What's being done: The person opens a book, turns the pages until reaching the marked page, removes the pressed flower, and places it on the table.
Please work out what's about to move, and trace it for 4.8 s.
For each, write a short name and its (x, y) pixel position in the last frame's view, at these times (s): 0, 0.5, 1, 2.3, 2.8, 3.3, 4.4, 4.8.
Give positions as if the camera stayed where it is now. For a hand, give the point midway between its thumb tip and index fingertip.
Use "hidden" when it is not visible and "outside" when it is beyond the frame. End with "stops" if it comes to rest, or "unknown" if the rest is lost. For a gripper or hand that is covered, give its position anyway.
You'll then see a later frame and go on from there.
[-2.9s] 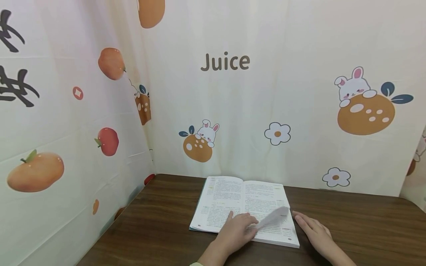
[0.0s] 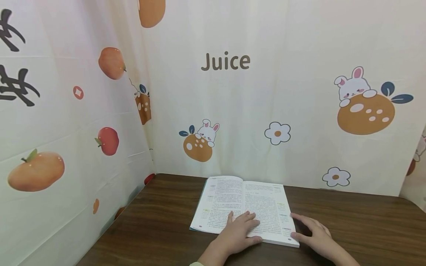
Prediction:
left hand: (263, 234) (263, 234) (261, 231) (236, 206) (238, 209) (254, 223) (262, 234) (262, 233)
right hand: (292, 226) (292, 224) (295, 218) (295, 218) (295, 218) (293, 220) (291, 229) (292, 225)

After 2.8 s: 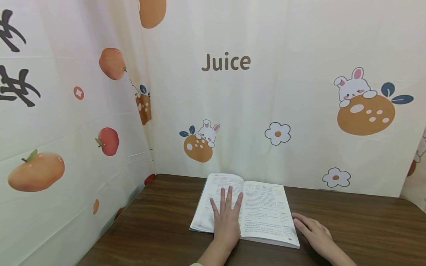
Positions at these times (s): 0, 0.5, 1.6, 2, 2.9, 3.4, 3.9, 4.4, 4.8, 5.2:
left hand: (239, 209) (254, 223) (263, 235) (262, 234) (255, 218) (250, 216) (247, 217) (256, 228) (264, 234) (264, 235)
right hand: (295, 219) (293, 221) (291, 229) (292, 226) (294, 221) (293, 223) (293, 223) (292, 224) (292, 228) (292, 228)

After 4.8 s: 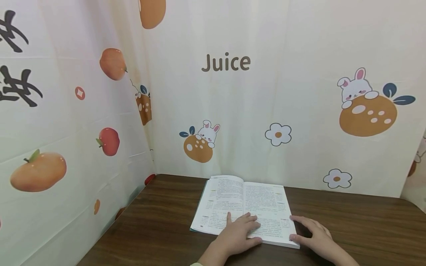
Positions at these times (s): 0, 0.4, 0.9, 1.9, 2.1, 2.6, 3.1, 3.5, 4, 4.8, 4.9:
left hand: (263, 235) (263, 237) (263, 236) (248, 210) (247, 210) (250, 218) (249, 220) (257, 226) (262, 236) (262, 233) (260, 230)
right hand: (292, 229) (292, 229) (291, 225) (296, 217) stops

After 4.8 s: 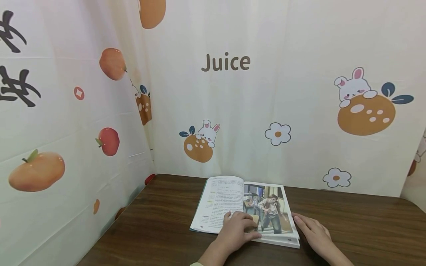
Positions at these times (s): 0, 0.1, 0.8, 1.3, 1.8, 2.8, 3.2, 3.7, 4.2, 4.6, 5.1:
left hand: (261, 234) (259, 231) (245, 223) (248, 215) (242, 211) (256, 230) (262, 235) (262, 236) (262, 235) (261, 234) (251, 215)
right hand: (296, 217) (296, 217) (292, 224) unknown

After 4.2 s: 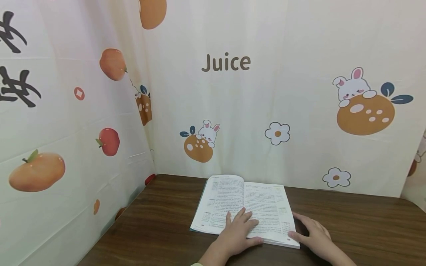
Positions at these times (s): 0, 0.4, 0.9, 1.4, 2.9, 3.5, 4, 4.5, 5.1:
pink pressed flower: hidden hidden (265, 211) (265, 211) (263, 209) (263, 208) (270, 200) (314, 202) (313, 206)
left hand: (263, 234) (262, 234) (251, 214) (251, 216) (250, 222) unknown
right hand: (292, 224) (295, 220) (293, 225) (293, 225) (268, 229) (272, 229) (288, 221) (330, 221) (326, 218)

